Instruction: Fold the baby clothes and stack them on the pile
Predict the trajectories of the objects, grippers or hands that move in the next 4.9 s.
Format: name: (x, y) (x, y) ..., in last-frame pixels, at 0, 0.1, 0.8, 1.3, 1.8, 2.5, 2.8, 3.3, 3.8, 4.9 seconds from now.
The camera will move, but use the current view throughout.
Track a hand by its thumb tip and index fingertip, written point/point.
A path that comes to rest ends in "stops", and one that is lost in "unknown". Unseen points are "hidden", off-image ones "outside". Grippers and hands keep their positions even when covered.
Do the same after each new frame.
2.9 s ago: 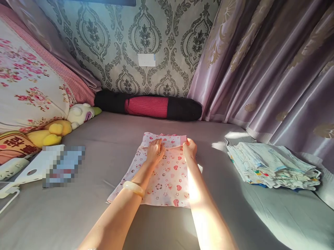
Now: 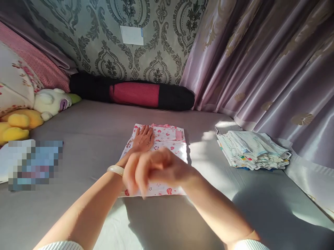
left hand: (152, 135)/(151, 128) (152, 136)/(152, 128) (152, 135)/(153, 129) (153, 134)/(152, 128) (151, 133)/(146, 127) (151, 132)/(146, 126) (151, 132)/(145, 127) (151, 132)/(145, 127) (150, 133)/(146, 127) (152, 165)/(154, 152)
right hand: (136, 181)/(139, 187) (148, 139)/(139, 142) (156, 137)/(153, 130) (159, 136)/(158, 129) (164, 135)/(166, 127) (168, 135)/(174, 128) (168, 135)/(173, 129) (171, 136)/(173, 129) (171, 136)/(175, 129) (163, 164)/(160, 152)

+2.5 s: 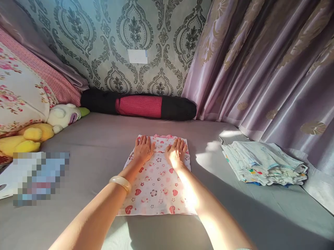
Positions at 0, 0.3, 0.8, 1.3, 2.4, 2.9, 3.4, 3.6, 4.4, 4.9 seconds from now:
pink patterned baby shirt: (158, 176) (158, 176) (158, 176) (158, 176) (158, 176) (158, 176) (155, 177) (155, 176) (157, 174) (158, 186)
left hand: (153, 143)/(149, 137) (154, 144)/(148, 138) (153, 143)/(148, 138) (153, 145)/(149, 138) (154, 179)/(156, 165) (155, 195)/(159, 175) (157, 219)/(159, 204) (153, 210)/(154, 208) (121, 199)/(133, 196) (108, 206)/(127, 200)
right hand: (171, 146)/(176, 139) (170, 146)/(176, 140) (174, 147)/(176, 140) (174, 147)/(178, 140) (165, 178)/(162, 165) (164, 188)/(160, 174) unknown

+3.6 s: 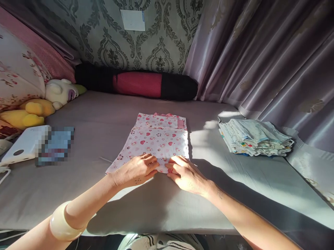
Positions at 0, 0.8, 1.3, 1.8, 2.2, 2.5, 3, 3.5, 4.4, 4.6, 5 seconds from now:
pink patterned baby shirt: (156, 143) (158, 143) (159, 150) (162, 157) (160, 146) (160, 142) (161, 138) stops
left hand: (155, 170)/(156, 170) (127, 162)/(138, 162) (117, 165)/(133, 163) (120, 169)/(117, 175) (132, 136)/(125, 141) (132, 129)/(133, 131) (134, 125)/(135, 126) (137, 126)/(132, 124) (158, 138)/(159, 131) (158, 139)/(158, 130) (155, 135)/(150, 127)
right hand: (170, 171)/(164, 170) (194, 166)/(181, 165) (203, 169)/(182, 167) (206, 178)/(193, 178) (193, 143)/(194, 149) (191, 135)/(189, 138) (189, 131)/(188, 133) (192, 132)/(190, 133) (162, 138)/(160, 129) (163, 138)/(161, 129) (167, 136)/(170, 128)

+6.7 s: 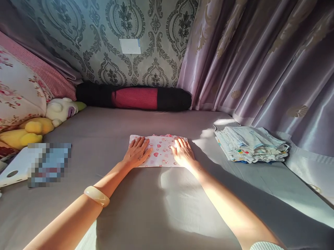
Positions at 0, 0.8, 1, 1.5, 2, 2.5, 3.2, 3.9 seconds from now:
left hand: (151, 149)/(149, 141) (158, 150)/(158, 142) (159, 151)/(158, 143) (155, 154)/(155, 145) (136, 154)/(135, 146) (129, 152)/(132, 147) (125, 154)/(129, 148) (120, 155)/(126, 148)
right hand: (173, 147)/(175, 140) (164, 147)/(165, 140) (164, 148)/(164, 140) (163, 147)/(162, 140) (151, 149)/(153, 140) (148, 148)/(150, 140) (139, 147)/(144, 139) (130, 148)/(133, 139)

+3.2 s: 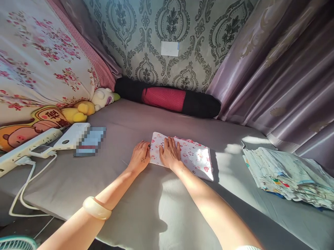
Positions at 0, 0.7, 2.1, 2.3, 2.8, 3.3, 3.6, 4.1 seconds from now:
left hand: (147, 149)/(151, 144) (143, 149)/(148, 144) (141, 149)/(146, 143) (142, 149)/(146, 143) (152, 150)/(156, 142) (157, 153)/(160, 144) (159, 154)/(160, 145) (163, 159)/(165, 148)
right hand: (161, 146)/(165, 139) (152, 144)/(155, 136) (147, 149)/(148, 141) (146, 150)/(148, 142) (159, 146)/(159, 137) (161, 147)/(160, 139) (164, 147)/(163, 139) (175, 150)/(177, 143)

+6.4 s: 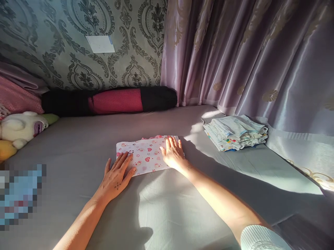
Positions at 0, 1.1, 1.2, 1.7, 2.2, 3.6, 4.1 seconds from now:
pink patterned baby shirt: (150, 156) (150, 156) (151, 155) (151, 156) (149, 156) (151, 137) (153, 151)
left hand: (132, 168)/(133, 154) (129, 146)/(133, 143) (131, 145)/(134, 142) (133, 146)/(133, 144) (135, 146)/(133, 145) (121, 133)/(129, 132) (119, 157)/(130, 156)
right hand: (162, 147)/(167, 139) (173, 139)/(173, 141) (173, 138)/(171, 137) (172, 139)/(171, 138) (178, 140)/(172, 138) (180, 127)/(176, 127) (186, 146)/(179, 148)

